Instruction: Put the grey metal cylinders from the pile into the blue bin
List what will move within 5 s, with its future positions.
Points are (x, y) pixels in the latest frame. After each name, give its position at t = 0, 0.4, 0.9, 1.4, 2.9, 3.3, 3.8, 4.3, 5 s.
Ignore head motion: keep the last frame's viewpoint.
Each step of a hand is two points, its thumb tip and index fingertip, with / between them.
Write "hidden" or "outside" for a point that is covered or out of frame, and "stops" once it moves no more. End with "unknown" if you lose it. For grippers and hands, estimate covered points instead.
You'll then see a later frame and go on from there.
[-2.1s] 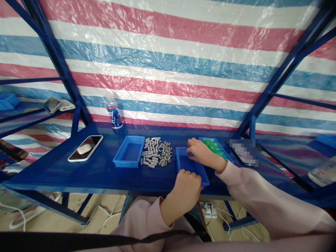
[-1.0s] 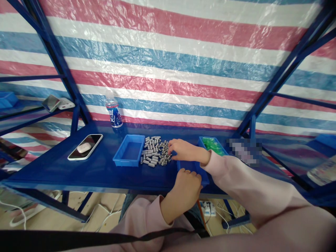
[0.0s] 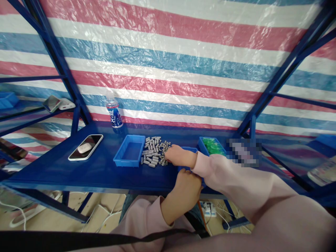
small grey metal cylinder: hidden (171, 155) (185, 159) (186, 161) (181, 157) hidden hidden hidden hidden
right hand: (171, 159)/(171, 163) (176, 156)/(172, 159) (188, 160)/(184, 163) (189, 161)/(185, 164) (180, 157)/(179, 159) stops

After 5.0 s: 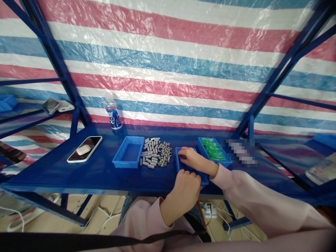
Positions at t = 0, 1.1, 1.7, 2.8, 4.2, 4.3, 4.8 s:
small grey metal cylinder: hidden hidden hidden (170, 149) (181, 160) stops
right hand: (182, 158)/(180, 161) (181, 157)/(178, 159) (180, 155)/(179, 156) (172, 151)/(171, 148) (181, 160)/(181, 164) (181, 159)/(181, 163) (175, 154)/(173, 154)

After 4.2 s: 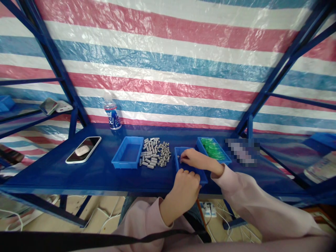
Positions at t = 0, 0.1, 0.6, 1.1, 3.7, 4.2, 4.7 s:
small grey metal cylinder: hidden hidden hidden hidden (160, 170) (159, 171) (165, 156)
right hand: (181, 160)/(181, 164) (181, 159)/(181, 163) (175, 154)/(173, 154) (184, 159)/(182, 157) (161, 172)/(157, 171) (160, 174)/(161, 173) (166, 157)/(166, 160)

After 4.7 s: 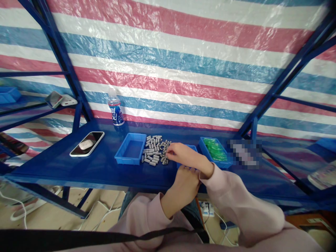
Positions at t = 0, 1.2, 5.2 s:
small grey metal cylinder: (167, 154) (182, 153) hidden
right hand: (169, 155)/(168, 158) (185, 154)/(183, 154) (172, 163)/(166, 163)

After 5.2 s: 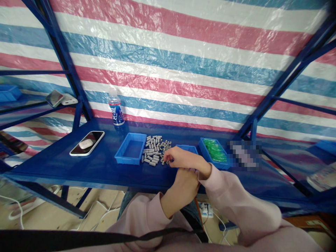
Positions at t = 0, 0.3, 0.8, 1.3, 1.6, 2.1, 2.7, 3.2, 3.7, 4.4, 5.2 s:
small grey metal cylinder: (167, 162) (184, 149) (184, 148) (185, 153) (186, 153) hidden hidden hidden hidden hidden hidden
right hand: (172, 163)/(166, 163) (190, 152)/(183, 152) (191, 152)/(182, 150) (189, 153)/(182, 152) (188, 154)/(183, 153) (184, 153)/(180, 150) (220, 162)/(216, 157) (210, 163)/(206, 160) (208, 163)/(204, 161) (204, 164)/(203, 161) (202, 164)/(200, 159)

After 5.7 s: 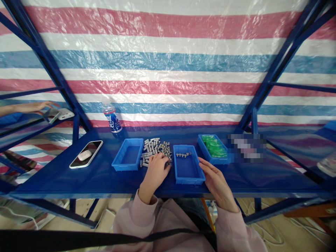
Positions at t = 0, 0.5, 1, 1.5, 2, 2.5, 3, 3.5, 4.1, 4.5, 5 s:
small grey metal cylinder: (167, 163) (170, 159) (172, 155) (181, 153) (191, 161) (190, 159) (189, 156) (187, 159) (186, 162) hidden hidden
small grey metal cylinder: hidden hidden hidden hidden hidden hidden hidden hidden hidden (163, 160) (170, 155)
left hand: (170, 165)/(171, 164) (170, 161)/(170, 159) (172, 157)/(169, 155) (183, 155)/(182, 151) (185, 164)/(190, 167) (185, 161)/(190, 164) (183, 156)/(188, 159) (185, 160)/(191, 163) (173, 150)/(175, 149) (163, 163)/(167, 162) (168, 156)/(175, 157)

